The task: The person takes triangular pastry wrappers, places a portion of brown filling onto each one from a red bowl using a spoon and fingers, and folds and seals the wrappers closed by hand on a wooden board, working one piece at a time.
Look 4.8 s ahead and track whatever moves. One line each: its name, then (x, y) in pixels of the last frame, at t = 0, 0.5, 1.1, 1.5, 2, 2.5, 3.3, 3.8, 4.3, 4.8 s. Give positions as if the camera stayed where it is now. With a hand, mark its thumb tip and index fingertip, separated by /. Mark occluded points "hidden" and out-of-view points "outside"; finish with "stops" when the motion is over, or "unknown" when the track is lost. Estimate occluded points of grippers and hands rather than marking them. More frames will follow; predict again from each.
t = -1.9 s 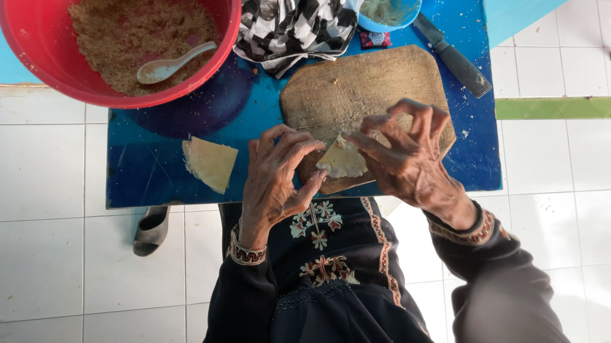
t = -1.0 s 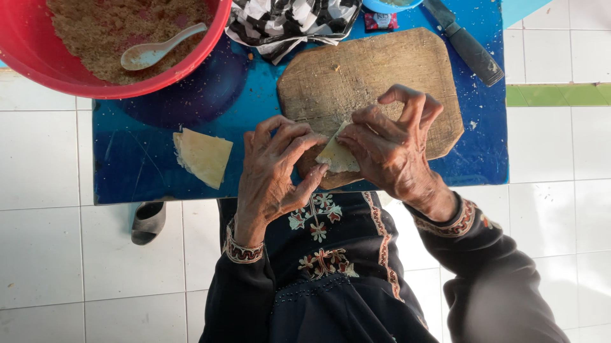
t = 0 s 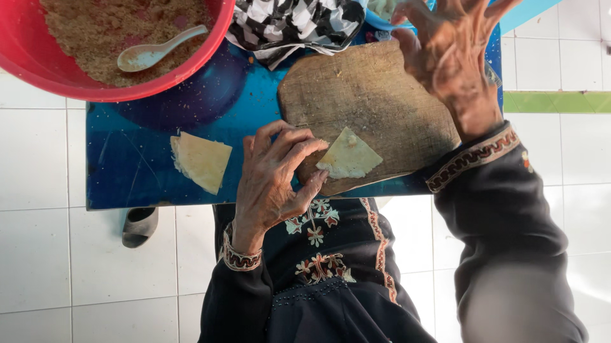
red plastic bowl of brown filling: (110, 33) (110, 33) (110, 33) (110, 33) (110, 33) (110, 33) (131, 8) (152, 9) (159, 14) (156, 19)
white soup spoon: (158, 52) (158, 52) (158, 52) (158, 52) (158, 52) (193, 48) (189, 66) (217, 64) (242, 39) (250, 64)
left hand: (325, 176)/(322, 144) (326, 172)/(324, 143) (327, 171)/(324, 141) (329, 170)/(326, 141) (340, 164)/(337, 137) (352, 163)/(349, 141) (161, 90)/(69, 74) (191, 111)/(113, 99) (203, 115)/(125, 102) (202, 116)/(123, 104)
right hand: (395, 34)/(397, 27) (352, 155)/(353, 136) (383, 104)/(386, 102) (399, 36)/(399, 27) (266, 65)/(240, 26) (224, 53)/(219, 31) (266, 105)/(246, 88) (240, 59)/(229, 48) (271, 35)/(273, 30) (277, 58)/(262, 56)

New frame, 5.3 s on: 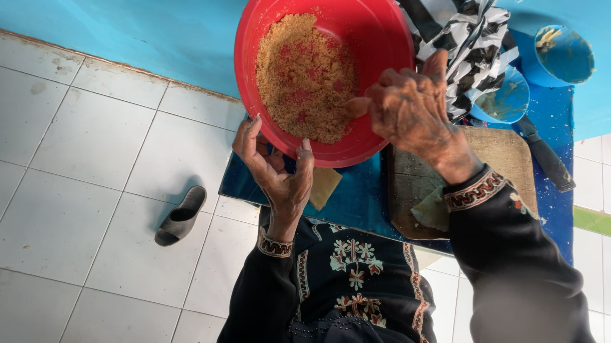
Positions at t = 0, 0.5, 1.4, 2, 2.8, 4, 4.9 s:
white soup spoon: (361, 106) (373, 105) (429, 200) (443, 218) (441, 118) (340, 108) (340, 108)
left hand: (308, 146)/(259, 121) (297, 139)/(257, 114) (393, 223)/(389, 203) (394, 220)/(390, 200) (398, 215)/(392, 198) (402, 212)/(401, 199) (401, 230)/(409, 215)
right hand: (374, 99)/(379, 95) (398, 99)/(397, 96) (454, 225)/(448, 205) (469, 229)/(459, 217) (478, 159)/(468, 129) (427, 221)/(434, 215) (415, 228)/(425, 209)

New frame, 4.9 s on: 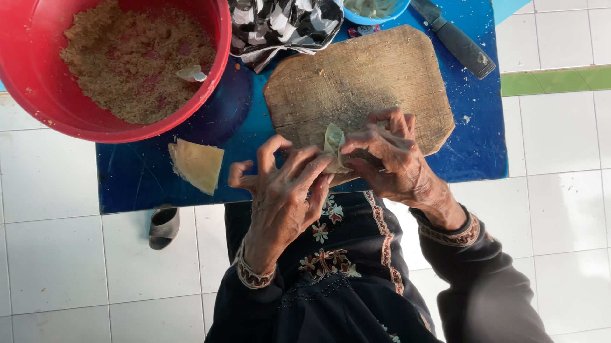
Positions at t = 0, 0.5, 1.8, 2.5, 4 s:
triangular pastry wrapper: (334, 148) (333, 142) (331, 139) (331, 141) (334, 107)
left hand: (328, 177)/(328, 160) (325, 162)/(326, 151) (325, 155)/(327, 144) (320, 155)/(326, 136) (245, 208)/(215, 194)
right hand: (348, 167)/(346, 147) (346, 175)/(339, 150) (340, 155)/(337, 137) (344, 156)/(339, 134) (332, 126)/(333, 89)

